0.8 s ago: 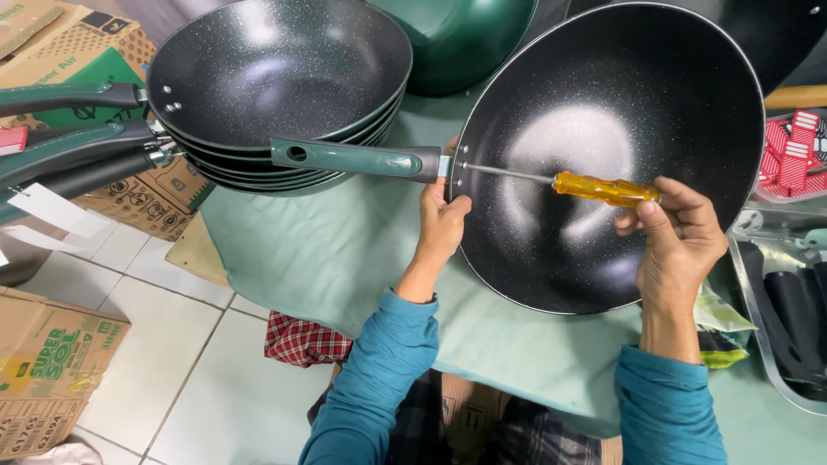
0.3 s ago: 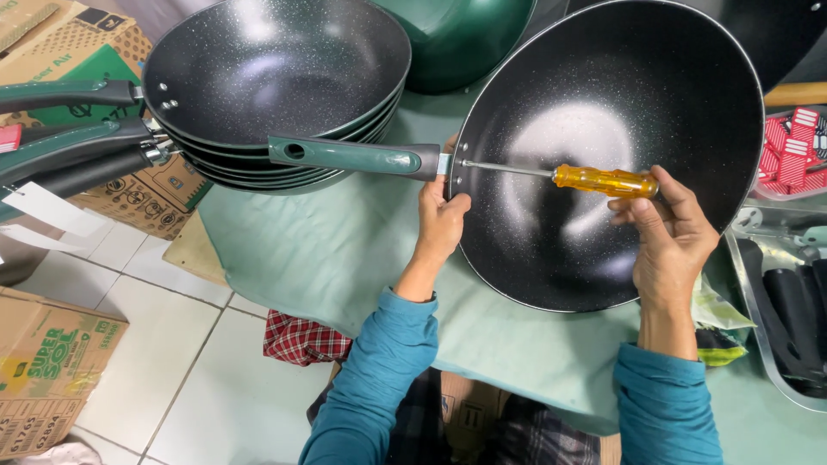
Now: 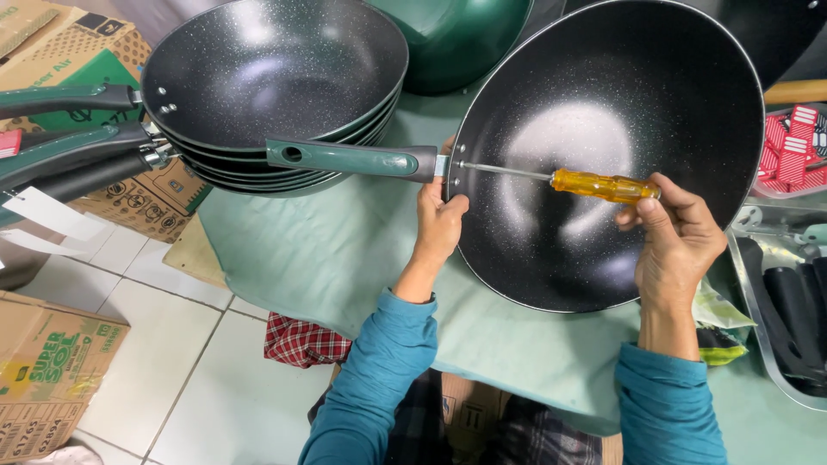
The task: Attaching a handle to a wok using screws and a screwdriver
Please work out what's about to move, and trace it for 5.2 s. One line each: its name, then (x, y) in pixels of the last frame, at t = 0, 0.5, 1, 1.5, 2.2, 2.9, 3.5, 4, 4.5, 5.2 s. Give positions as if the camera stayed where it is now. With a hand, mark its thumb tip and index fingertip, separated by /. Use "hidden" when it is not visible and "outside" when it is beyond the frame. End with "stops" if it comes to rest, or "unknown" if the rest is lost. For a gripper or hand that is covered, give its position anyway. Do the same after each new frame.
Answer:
black wok with green handle: (605, 155) (602, 156) (604, 157) (604, 158) (600, 158) (598, 161) (588, 164) stops
yellow-handled screwdriver: (566, 181) (566, 182) (568, 183) (567, 187) (575, 179) (568, 174) (552, 185) (547, 185) stops
left hand: (461, 204)/(463, 140) (467, 203)/(468, 142) (463, 204)/(458, 141) (464, 203)/(458, 143) (463, 205)/(465, 148) (464, 207)/(461, 145) (455, 219)/(449, 159) stops
right hand: (644, 198)/(657, 180) (642, 195)/(653, 178) (644, 204)/(664, 172) (648, 196)/(649, 187) (663, 195)/(661, 186) (646, 205)/(663, 168) (629, 202)/(638, 178) (630, 196)/(634, 187) (630, 198)/(639, 184) (632, 197)/(639, 181)

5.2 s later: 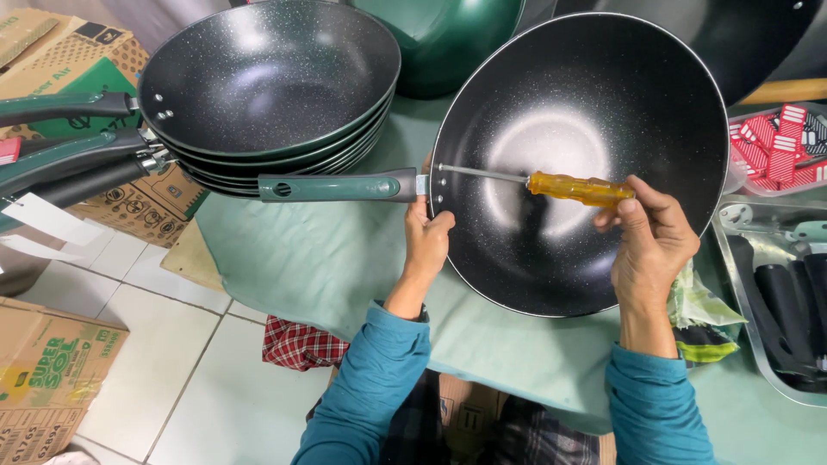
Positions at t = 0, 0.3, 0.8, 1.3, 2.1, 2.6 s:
yellow-handled screwdriver: (543, 183) (542, 180) (538, 183) (536, 181) (536, 185) (584, 198)
right hand: (626, 199)/(633, 183) (623, 198)/(629, 174) (614, 199)/(624, 181) (609, 195)/(621, 173) (607, 199)/(612, 180) (661, 221)/(666, 207)

